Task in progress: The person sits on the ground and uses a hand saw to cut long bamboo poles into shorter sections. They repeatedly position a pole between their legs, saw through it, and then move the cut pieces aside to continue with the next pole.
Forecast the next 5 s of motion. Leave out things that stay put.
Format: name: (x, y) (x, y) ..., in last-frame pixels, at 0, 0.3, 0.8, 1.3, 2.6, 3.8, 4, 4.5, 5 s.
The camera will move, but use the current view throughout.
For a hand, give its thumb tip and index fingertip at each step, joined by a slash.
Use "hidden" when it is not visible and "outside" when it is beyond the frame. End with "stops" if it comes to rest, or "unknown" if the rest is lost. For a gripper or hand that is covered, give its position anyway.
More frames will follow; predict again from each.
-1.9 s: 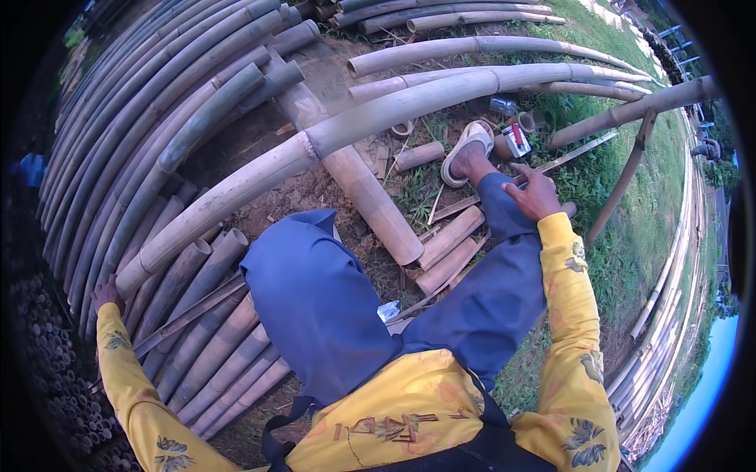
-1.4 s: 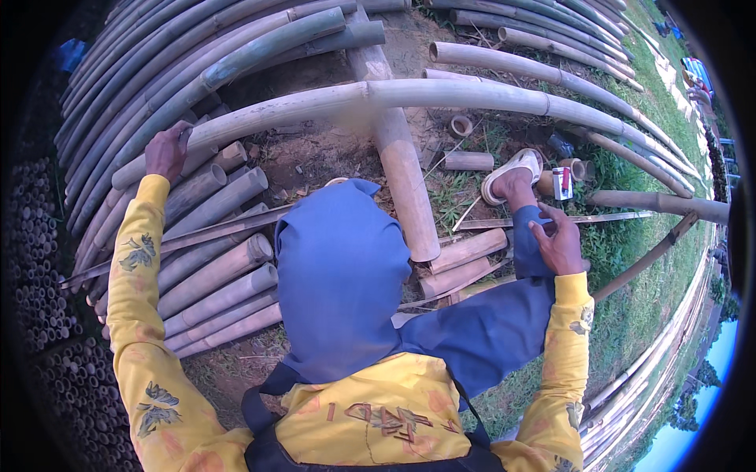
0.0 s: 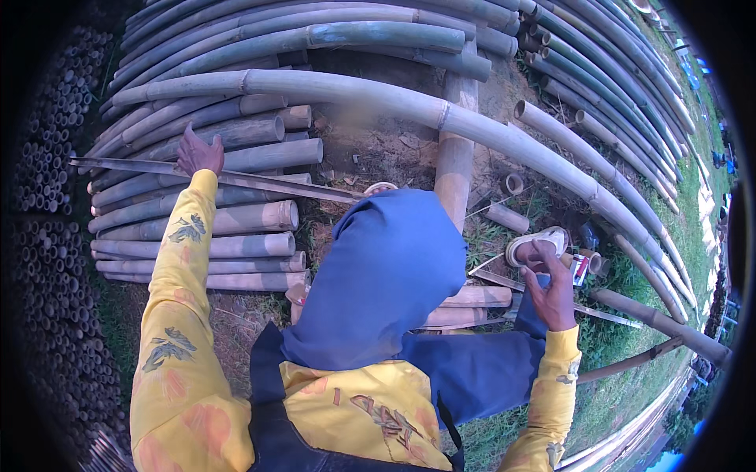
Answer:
thin split bamboo strip: (222, 177) (192, 179) (224, 120) (312, 110) (378, 83) (424, 99) (437, 93) (420, 79) (420, 79)
hand saw: hidden hidden hidden hidden hidden (504, 382) (505, 378) (506, 372) (485, 373)
left hand: (218, 135)/(190, 128) (238, 169)/(224, 186) (313, 127)/(316, 122) (307, 95)/(301, 96) (473, 148)/(480, 116) (399, 96)/(398, 70) (396, 101)/(405, 72) (399, 100)/(402, 71) (398, 94)/(406, 70)
right hand: (527, 273)/(536, 243) (462, 207)/(460, 177) (460, 191)/(473, 177) (554, 243)/(563, 228) (542, 166)/(548, 143) (463, 386)/(481, 380) (446, 386)/(458, 380) (434, 381)/(442, 378) (441, 364)/(444, 364)

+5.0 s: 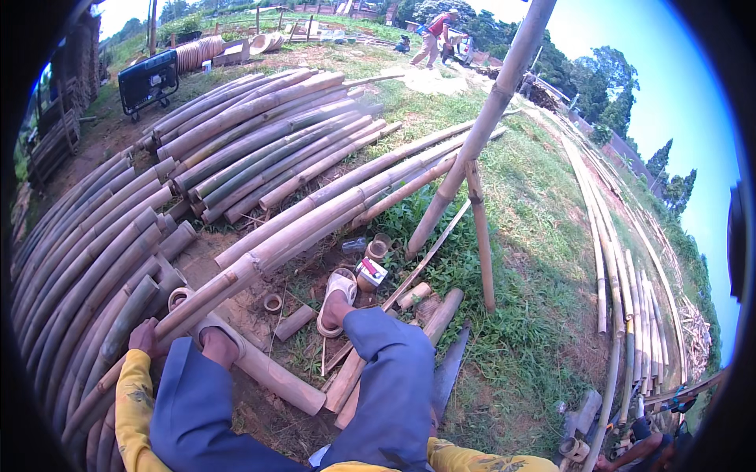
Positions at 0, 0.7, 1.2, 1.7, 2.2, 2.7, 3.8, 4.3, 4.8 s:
thin split bamboo strip: (144, 342) (128, 356) (126, 360) (134, 351) (138, 348) (138, 351) (120, 370) (121, 422) (135, 463)
hand saw: (446, 380) (498, 331) (276, 307) (263, 304) (261, 300) (270, 314) (257, 292) (251, 285) (255, 290)
left hand: (167, 345)/(156, 328) (172, 349)/(157, 329) (174, 355)/(159, 335) (172, 351)/(158, 334) (170, 352)/(157, 336) (169, 353)/(157, 337) (170, 353)/(153, 335) (181, 381)/(173, 369) (159, 460)/(149, 457)
right hand: (417, 419)/(420, 416) (469, 409)/(485, 396) (312, 359)/(320, 358) (292, 352)/(297, 349) (292, 350)/(302, 352) (301, 361)/(303, 358) (287, 336)/(295, 338) stops

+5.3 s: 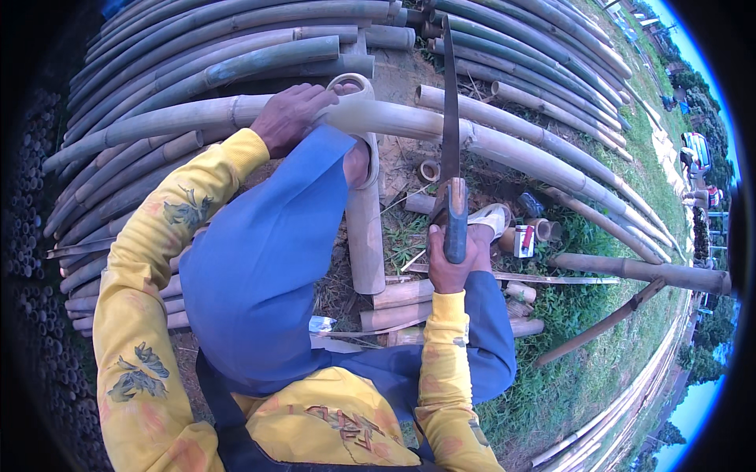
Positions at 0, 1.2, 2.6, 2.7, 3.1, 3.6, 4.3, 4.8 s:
hand saw: (451, 159) (436, 252) (433, 227) (429, 272) (439, 187) (445, 185) (434, 187) (438, 188)
left hand: (322, 121)/(327, 102) (374, 132)/(383, 111) (370, 129)/(379, 106) (369, 129)/(378, 105) (370, 135)/(381, 111) (367, 129)/(382, 106) (378, 132)/(387, 110) (381, 124)/(391, 108)
right hand: (430, 227)/(436, 235) (419, 319)/(427, 307) (412, 305)/(418, 299) (411, 344)/(418, 332) (417, 258)/(422, 258) (425, 255)/(430, 257) (416, 252)/(422, 253) (420, 262)/(426, 261)

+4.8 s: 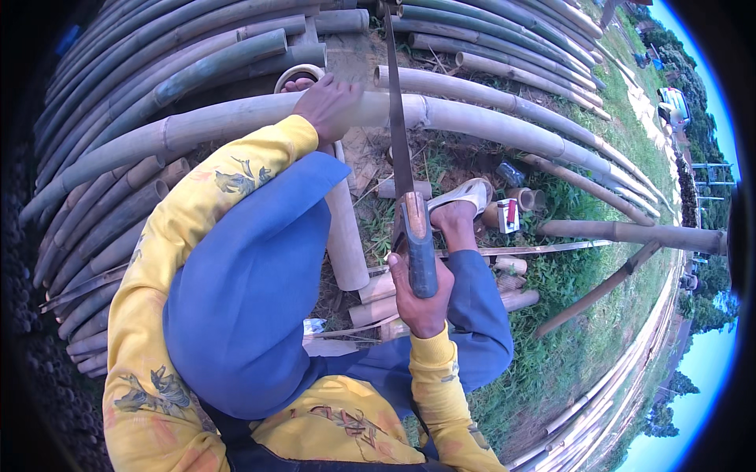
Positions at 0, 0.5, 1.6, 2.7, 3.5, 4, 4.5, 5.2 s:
hand saw: (404, 177) (395, 179) (408, 261) (400, 140) (408, 248) (404, 247) (405, 225) (399, 229)
left hand: (339, 116)/(347, 98) (342, 133)/(347, 108) (336, 129)/(338, 102) (343, 132)/(344, 105) (341, 133)/(344, 107) (335, 131)/(340, 107) (341, 125)/(343, 102) (334, 128)/(339, 103)
right hand: (395, 257)/(402, 255) (386, 268)/(394, 265) (403, 341)/(406, 326) (392, 228)/(401, 239) (398, 334)/(406, 316) (396, 332)/(400, 323) (399, 295)/(404, 281) (392, 311)/(399, 298)

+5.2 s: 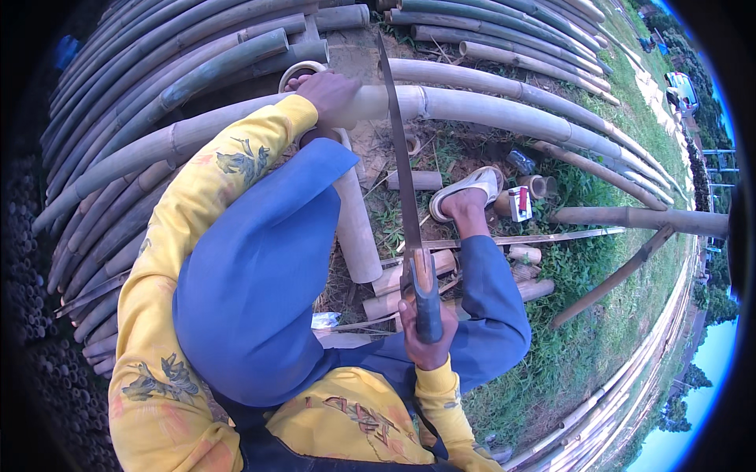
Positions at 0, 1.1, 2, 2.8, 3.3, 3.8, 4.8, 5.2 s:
hand saw: (410, 218) (417, 224) (409, 248) (398, 181) (395, 189) (398, 193) (394, 243) (391, 204)
left hand: (343, 121)/(347, 96) (346, 124)/(347, 98) (340, 125)/(341, 103) (339, 105)/(338, 92) (341, 98)/(341, 90) (337, 108)/(337, 95) (335, 107)/(335, 96) (333, 97)/(333, 89)
right hand: (404, 301)/(411, 288) (417, 294)/(421, 281) (408, 322)/(415, 304) (397, 261)/(405, 247) (395, 270)/(403, 259) (394, 272)/(401, 261) (387, 308)/(396, 284) (386, 280)/(393, 263)

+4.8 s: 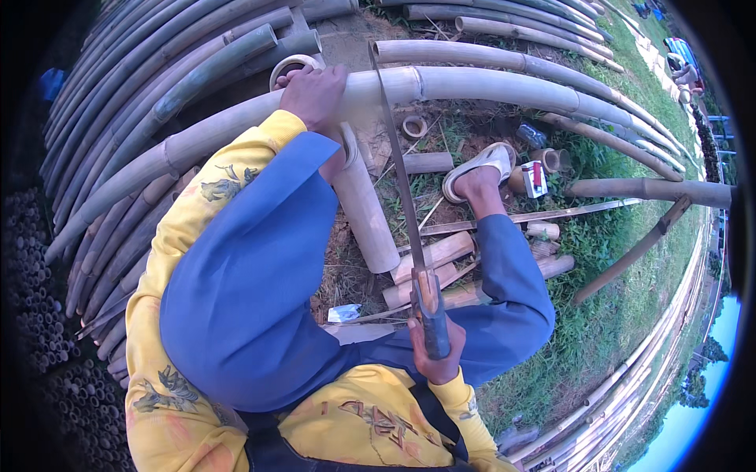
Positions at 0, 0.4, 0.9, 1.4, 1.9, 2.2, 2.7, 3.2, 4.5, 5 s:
long thick bamboo pole: (418, 83) (418, 79) (402, 73) (397, 78) (407, 78) (407, 84) (427, 82) (438, 78) (428, 81) (422, 77)
hand saw: (412, 230) (406, 189) (397, 205) (394, 181) (394, 178) (406, 125) (404, 111) (408, 115) (412, 218) (409, 205)
left hand: (338, 91)/(336, 81) (334, 82)/(333, 73) (328, 100)/(323, 74) (326, 104)/(324, 77) (333, 105)/(330, 75) (338, 106)/(341, 78) (352, 104)/(350, 76) (358, 103)/(353, 72) (345, 97)/(344, 79) (341, 98)/(336, 83)
right hand: (409, 298)/(417, 274) (407, 269)/(413, 251) (399, 283)/(406, 258) (394, 253)/(402, 231) (393, 249)/(403, 224) (398, 200)/(406, 191) (398, 179)/(408, 179) (412, 209)/(419, 208) (413, 300)/(417, 282) (409, 293)/(413, 275)

